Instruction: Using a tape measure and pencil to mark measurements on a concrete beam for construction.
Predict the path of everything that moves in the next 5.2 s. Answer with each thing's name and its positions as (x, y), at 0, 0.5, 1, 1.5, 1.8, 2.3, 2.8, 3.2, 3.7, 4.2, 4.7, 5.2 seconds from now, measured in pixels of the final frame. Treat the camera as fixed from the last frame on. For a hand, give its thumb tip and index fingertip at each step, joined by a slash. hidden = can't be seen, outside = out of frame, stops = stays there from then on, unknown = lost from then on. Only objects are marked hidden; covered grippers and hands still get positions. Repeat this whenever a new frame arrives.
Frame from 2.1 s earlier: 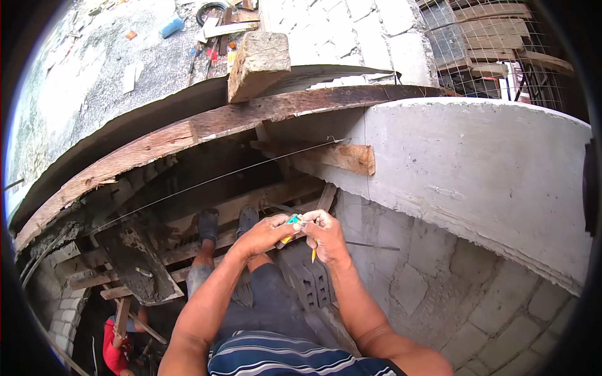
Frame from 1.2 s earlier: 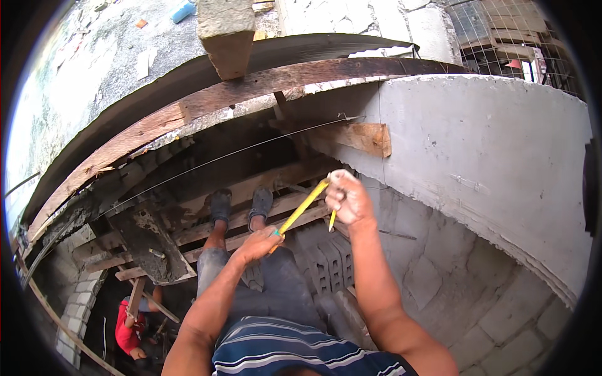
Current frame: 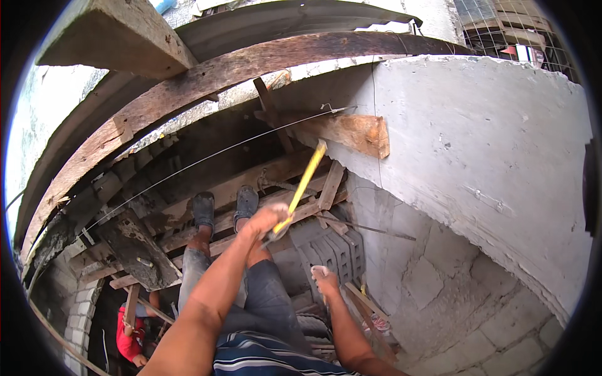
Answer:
tape measure with yellow blade: (277, 230) (327, 165) (337, 173) (331, 170) (291, 256) (271, 276) (287, 253) (286, 245) (287, 262) (300, 288) (348, 305) (406, 309)
yellow pencil: hidden hidden hidden hidden hidden hidden hidden hidden (334, 215) (349, 266) (360, 306) (413, 288)
left hand: (290, 215)/(292, 218) (334, 146)/(338, 149) (344, 152)/(347, 155) (329, 151)/(332, 154) (299, 240)/(300, 241) (281, 261)/(279, 260) (295, 230)/(298, 237) (297, 220)/(299, 230) (300, 255)/(291, 248) (310, 272)/(306, 267) (350, 286)/(346, 285) (382, 242)/(382, 248)
right hand: (313, 270)/(311, 268) (313, 273)/(313, 272) (317, 270)/(317, 269) (317, 271)/(318, 270) (318, 272)/(321, 270) (307, 264)/(307, 247) (339, 295)/(340, 290) (357, 247)/(351, 248) (320, 220)/(326, 226) (327, 285)/(335, 246) (340, 321)/(355, 286) (406, 299)/(404, 288)

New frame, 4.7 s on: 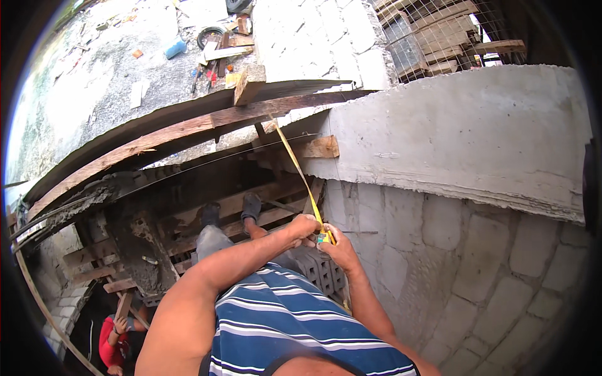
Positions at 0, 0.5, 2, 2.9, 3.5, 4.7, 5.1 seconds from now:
tape measure with yellow blade: (324, 239) (362, 235) (397, 120) (401, 112) (405, 112) (390, 110) (399, 112)
yellow pencil: (331, 236) (362, 218) hidden (397, 111) (402, 110) hidden (387, 110)
left hand: (323, 226)/(321, 228) (336, 189)/(337, 195) (306, 159)/(304, 156) (373, 130)/(356, 120) (375, 133)/(358, 121) (390, 113)/(386, 106) (380, 111)/(381, 113)
right hand: (319, 243)/(326, 226) (358, 224)/(358, 224) (397, 111)/(402, 111) (400, 117)/(405, 113) (405, 117)/(405, 108) stops

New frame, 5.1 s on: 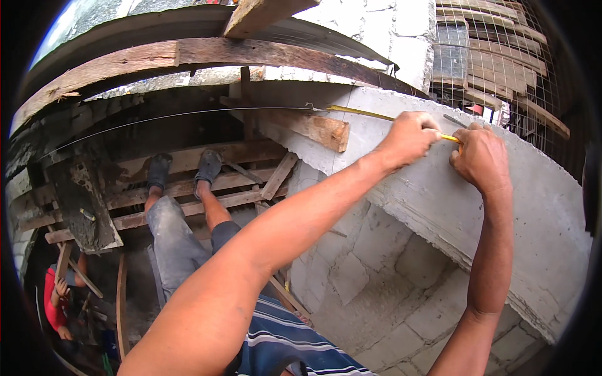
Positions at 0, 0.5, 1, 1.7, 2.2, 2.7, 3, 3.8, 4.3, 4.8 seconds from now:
tape measure with yellow blade: (459, 146) (457, 146) (459, 151) (460, 149) (462, 150) (461, 149) (462, 150) (463, 151) (462, 172) (318, 287)
yellow pencil: (448, 137) (243, 209) (223, 262) (306, 159) (365, 134) (369, 132) (371, 132) (372, 130) (344, 161) (305, 212)
left hand: (439, 134)/(437, 134) (230, 191)/(232, 194) (216, 239)/(218, 245) (309, 137)/(309, 137) (358, 141)/(360, 137) (363, 141)/(367, 134) (365, 140)/(370, 133) (366, 137)/(371, 132) (329, 172)/(341, 164) (302, 212)/(307, 217)
right hand: (462, 154)/(462, 144) (463, 157)/(460, 142) (462, 162)/(460, 144) (462, 159)/(461, 143) (463, 160)/(461, 144) (462, 160)/(461, 144) (462, 160)/(461, 144) (462, 160)/(460, 143) (458, 177)/(459, 161) (314, 282)/(314, 266)

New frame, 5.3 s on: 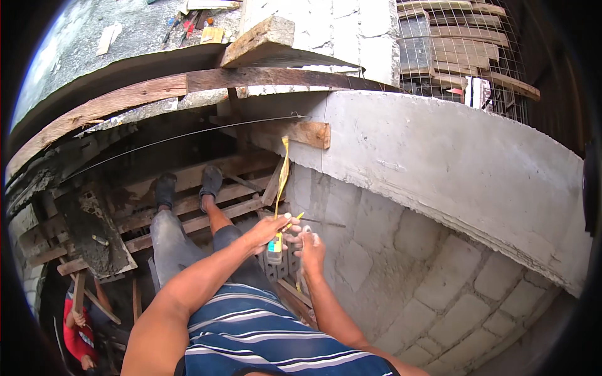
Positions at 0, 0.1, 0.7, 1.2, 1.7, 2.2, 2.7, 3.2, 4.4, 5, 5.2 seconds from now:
tape measure with yellow blade: (275, 249) (267, 250) (243, 237) (255, 220) (250, 218) (288, 198) (333, 190) (344, 190) (352, 190) stops
yellow pencil: (293, 221) (295, 225) (356, 80) (356, 80) (346, 88) (325, 122) (350, 120) hidden (379, 120) (371, 125) (371, 125)
left hand: (290, 216)/(297, 224) (289, 220)/(295, 230) (262, 202)/(270, 208) (273, 180)/(278, 190) (266, 178)/(273, 189) (305, 157)/(309, 174) (338, 160)/(339, 166) (347, 158)/(348, 162) (351, 160)/(353, 164) stops
right hand: (301, 230)/(296, 232) (301, 222)/(291, 226) (365, 85)/(363, 86) (360, 84)/(361, 86) (359, 92)/(359, 92) (316, 122)/(319, 126) (347, 124)/(355, 125) (369, 98)/(376, 105) (373, 119)/(373, 116) (368, 126)/(367, 120) (367, 126)/(366, 120)

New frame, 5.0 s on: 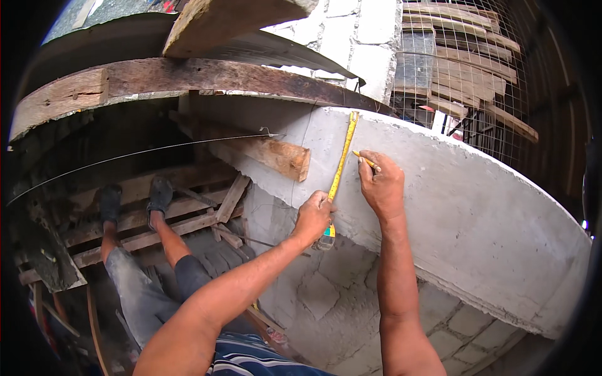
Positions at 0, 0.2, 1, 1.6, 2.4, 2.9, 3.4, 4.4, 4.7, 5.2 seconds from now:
tape measure with yellow blade: (326, 236) (327, 237) (249, 249) (277, 204) (282, 201) (283, 186) (281, 176) (300, 235) (334, 233) (333, 225)
yellow pencil: (368, 162) (368, 162) (370, 161) (303, 115) hidden hidden hidden (307, 119) (362, 103) (353, 95)
left hand: (330, 199)/(331, 204) (331, 200)/(332, 205) (252, 219)/(255, 225) (279, 176)/(281, 181) (281, 175)/(276, 153) (284, 158)/(291, 149) (283, 154)/(286, 156) (296, 207)/(300, 176) (332, 201)/(341, 173) (327, 195)/(333, 164)
right hand: (364, 162)/(364, 154) (363, 163)/(363, 155) (366, 160)/(367, 153) (313, 116)/(309, 111) (298, 101)/(299, 95) (301, 102)/(303, 98) (300, 104)/(302, 101) (304, 124)/(307, 107) (360, 114)/(364, 107) (350, 104)/(353, 101)

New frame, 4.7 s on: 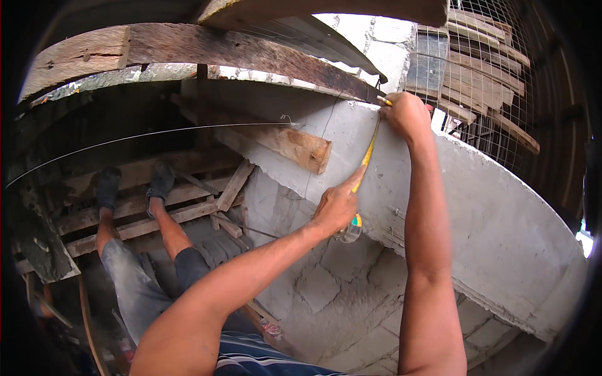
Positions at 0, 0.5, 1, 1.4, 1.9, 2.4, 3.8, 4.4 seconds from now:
tape measure with yellow blade: (351, 227) (349, 219) (354, 222) (353, 226) (353, 224) (353, 224) (309, 234) (140, 300)
yellow pencil: (386, 101) (377, 92) (386, 95) (383, 101) (382, 100) (399, 154) (384, 169) (393, 171)
left hand: (351, 195)/(360, 167) (345, 189)/(353, 159) (352, 189)/(360, 160) (352, 193)/(361, 163) (351, 194)/(363, 159) (351, 193)/(361, 157) (313, 201)/(318, 166) (139, 273)/(142, 256)
right hand: (383, 111)/(386, 105) (373, 100)/(375, 97) (386, 99)/(385, 98) (387, 105)/(386, 104) (386, 104)/(385, 105) (400, 157)/(397, 151) (381, 163)/(381, 159) (388, 164)/(388, 162)

